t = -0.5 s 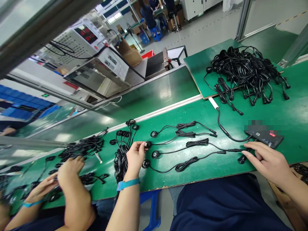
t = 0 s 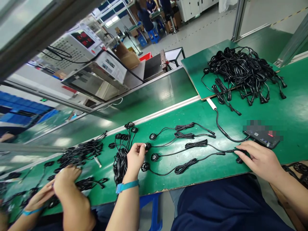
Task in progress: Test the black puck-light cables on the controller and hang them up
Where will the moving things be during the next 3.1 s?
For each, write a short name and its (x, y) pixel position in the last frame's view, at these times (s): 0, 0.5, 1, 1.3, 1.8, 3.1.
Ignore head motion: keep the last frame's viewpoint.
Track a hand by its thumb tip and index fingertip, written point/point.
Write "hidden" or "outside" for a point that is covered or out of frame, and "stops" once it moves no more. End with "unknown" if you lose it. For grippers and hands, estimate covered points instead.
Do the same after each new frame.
black puck-light cable: (184, 135) (183, 135) (183, 135) (183, 135) (183, 135) (198, 140)
small silver-white block: (144, 146) (150, 137) (144, 145) (144, 145) (144, 145) hidden
black controller with leads: (262, 135) (260, 133) (256, 133) (254, 132) (258, 130) (260, 130)
left hand: (144, 145)/(144, 147) (155, 141)/(153, 138) (234, 155)/(228, 154) (233, 155)/(227, 155) (227, 157)/(222, 158) (231, 144)/(230, 147)
right hand: (238, 152)/(236, 148) (236, 151)/(237, 149) (239, 155)/(239, 153) (240, 155)/(240, 154) (244, 153)/(245, 152) (244, 147)/(238, 143)

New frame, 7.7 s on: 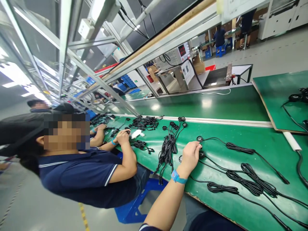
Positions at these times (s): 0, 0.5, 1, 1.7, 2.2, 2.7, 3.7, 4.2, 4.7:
black puck-light cable: (240, 149) (240, 149) (240, 149) (240, 149) (240, 149) (240, 149) (260, 164) (263, 166) (250, 162)
black puck-light cable: (257, 179) (257, 179) (257, 179) (253, 176) (251, 175) (243, 169) stops
small silver-white block: hidden (201, 136) (203, 138) (221, 141) (221, 141) (221, 141) (221, 141) (221, 141) (216, 142)
left hand: (199, 145)/(201, 146) (200, 137)/(200, 138) (202, 137)/(200, 138) (289, 194)/(285, 185) outside/(303, 222) (295, 185)/(294, 193) outside outside (217, 145)/(210, 140)

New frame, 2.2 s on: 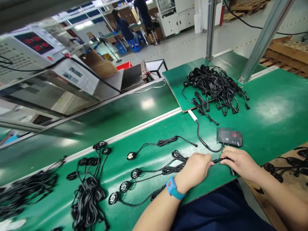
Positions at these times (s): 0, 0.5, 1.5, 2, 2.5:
black puck-light cable: (167, 141) (167, 141) (182, 145) (183, 145) (185, 142)
black puck-light cable: (180, 157) (172, 159) stops
small silver-white block: (130, 156) (130, 156) (130, 156) (130, 156) (143, 151)
left hand: (212, 163)/(207, 166) (199, 146)/(201, 150) (220, 153)/(217, 155) (211, 151)/(208, 149) (148, 152)/(143, 150)
right hand: (222, 159)/(222, 160) (220, 151)/(216, 149) (223, 153)/(217, 152) (228, 153)/(225, 148) (240, 150)/(242, 145)

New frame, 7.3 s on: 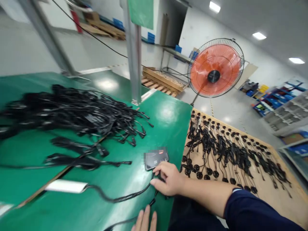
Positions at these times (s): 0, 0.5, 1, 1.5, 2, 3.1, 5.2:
right hand: (150, 185)/(153, 174) (142, 189)/(148, 174) outside/(193, 230) outside outside outside (279, 154)/(276, 154)

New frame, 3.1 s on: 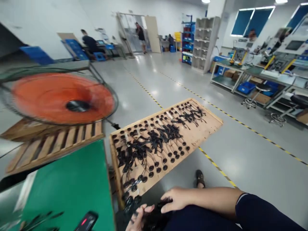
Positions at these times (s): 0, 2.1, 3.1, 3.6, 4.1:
left hand: (144, 204)/(146, 206) (203, 115)/(204, 120) (202, 116)/(202, 120) unknown
right hand: (161, 219)/(161, 203) (192, 102)/(192, 103) (203, 103)/(204, 106) (193, 103)/(194, 104) (194, 104)/(195, 105)

